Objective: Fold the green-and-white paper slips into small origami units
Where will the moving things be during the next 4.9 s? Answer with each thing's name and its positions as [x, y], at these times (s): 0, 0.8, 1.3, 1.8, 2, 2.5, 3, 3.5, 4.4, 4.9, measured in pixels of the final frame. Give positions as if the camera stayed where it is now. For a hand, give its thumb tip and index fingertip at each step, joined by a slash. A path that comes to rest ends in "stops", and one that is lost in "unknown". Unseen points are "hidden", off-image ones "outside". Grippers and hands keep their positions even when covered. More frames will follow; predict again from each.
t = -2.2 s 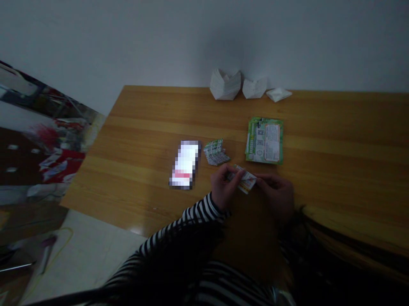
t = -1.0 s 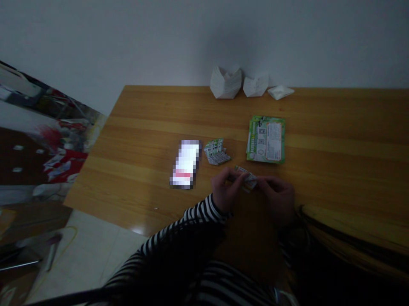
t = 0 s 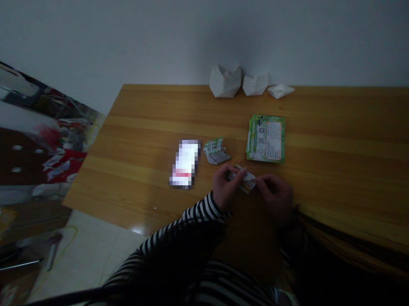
small folded printed paper slip: [246, 179] [247, 182] [249, 184] [248, 174] [248, 170] [248, 170] [251, 187] [260, 172] [257, 172] [257, 174]
left hand: [247, 171]/[239, 176] [253, 176]/[240, 164] [256, 186]/[252, 169] [253, 176]/[257, 172] [252, 175]/[260, 180] [253, 180]/[256, 177] [247, 183]/[241, 194] [254, 181]/[254, 175] [248, 170]/[248, 169] [246, 172]/[247, 167]

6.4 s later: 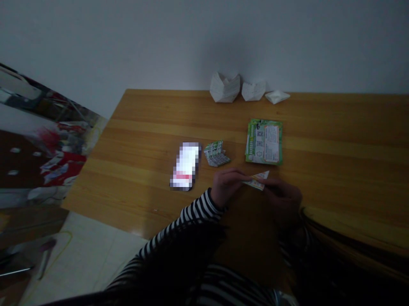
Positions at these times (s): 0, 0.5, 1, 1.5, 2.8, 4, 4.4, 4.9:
small folded printed paper slip: [258, 180] [260, 177] [260, 173] [258, 172] [255, 183] [252, 186] [254, 190] [252, 186]
left hand: [249, 182]/[253, 181] [250, 183]/[251, 182] [252, 178]/[250, 177] [253, 177]/[251, 178] [251, 177]/[254, 172] [252, 181]/[252, 192] [255, 193]/[255, 192] [252, 187]/[255, 187]
right hand: [259, 188]/[259, 182] [262, 188]/[262, 186] [261, 179]/[261, 185] [259, 177]/[263, 179] [257, 181]/[257, 177] [266, 186]/[258, 189] [261, 182]/[259, 181] [258, 181]/[255, 183]

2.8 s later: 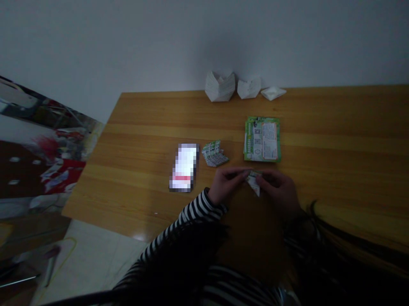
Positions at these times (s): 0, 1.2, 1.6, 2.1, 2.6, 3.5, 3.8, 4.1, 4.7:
small folded printed paper slip: [254, 182] [251, 184] [254, 188] [251, 185] [254, 181] [255, 181] [254, 181] [255, 180] [261, 176]
left hand: [250, 176]/[253, 171] [251, 180]/[252, 191] [255, 192]/[255, 191] [251, 186]/[254, 186] [253, 187]/[257, 182] [251, 182]/[252, 182] [251, 182]/[251, 183] [253, 182]/[251, 184] [255, 180]/[259, 178]
right hand: [256, 179]/[256, 175] [265, 184]/[257, 188] [260, 180]/[258, 180] [258, 179]/[254, 181] [259, 178]/[256, 179] [259, 180]/[257, 179] [258, 181]/[254, 181] [257, 180]/[254, 180] [258, 176]/[255, 169]

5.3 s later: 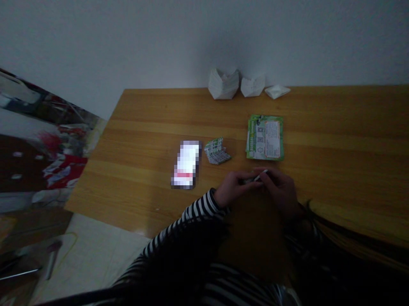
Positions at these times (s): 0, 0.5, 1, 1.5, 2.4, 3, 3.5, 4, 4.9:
left hand: [263, 186]/[267, 180] [262, 182]/[269, 179] [259, 184]/[264, 179] [257, 176]/[256, 177] [256, 186]/[259, 162] [253, 179]/[255, 166] [252, 179]/[256, 169] [251, 173]/[254, 159] [249, 168]/[256, 168]
right hand: [261, 174]/[255, 169] [263, 175]/[258, 164] [262, 176]/[258, 161] [269, 174]/[268, 159] [262, 184]/[259, 165] [262, 183]/[259, 167] [261, 183]/[259, 169] [266, 175]/[266, 179] [267, 174]/[264, 170]

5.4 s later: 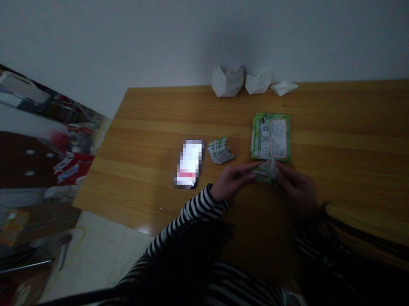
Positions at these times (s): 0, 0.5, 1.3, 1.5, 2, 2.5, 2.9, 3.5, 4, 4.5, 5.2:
small folded printed paper slip: [266, 171] [264, 170] [257, 171] [265, 173] [264, 172] [262, 168] [259, 171] [262, 178] [260, 166] [261, 176] [261, 176]
left hand: [259, 178]/[265, 162] [256, 170]/[264, 170] [248, 163]/[256, 158] [255, 171]/[258, 158] [257, 178]/[257, 165] [255, 173]/[253, 163] [255, 175]/[253, 166] [256, 181]/[262, 179] [254, 171]/[260, 165] [259, 180]/[268, 169] [260, 181]/[269, 170]
right hand: [275, 174]/[273, 163] [274, 174]/[271, 163] [269, 176]/[268, 158] [275, 172]/[277, 158] [266, 183]/[265, 169] [276, 175]/[276, 156] [270, 178]/[268, 169] [268, 179]/[267, 179] [268, 175]/[270, 170] [266, 177]/[266, 173] [263, 182]/[265, 176]

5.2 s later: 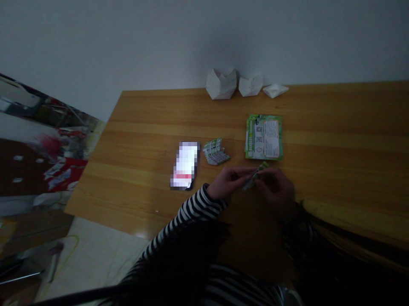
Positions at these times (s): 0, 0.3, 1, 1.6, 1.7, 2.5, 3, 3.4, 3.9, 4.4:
small folded printed paper slip: [255, 175] [249, 180] [259, 183] [252, 176] [251, 176] [256, 175] [254, 174] [259, 175] [260, 180] [251, 171]
left hand: [254, 180]/[262, 170] [253, 185]/[262, 172] [253, 185]/[257, 170] [254, 176]/[261, 160] [253, 175]/[261, 162] [256, 180]/[246, 162] [259, 186]/[256, 164] [257, 179]/[264, 167] [257, 176]/[255, 181] [252, 175]/[250, 164]
right hand: [257, 181]/[259, 175] [249, 184]/[254, 173] [255, 186]/[253, 166] [261, 183]/[255, 176] [257, 184]/[255, 177] [258, 183]/[260, 183] [260, 179]/[259, 183] [266, 174]/[269, 172] [254, 180]/[255, 173] [257, 178]/[259, 178]

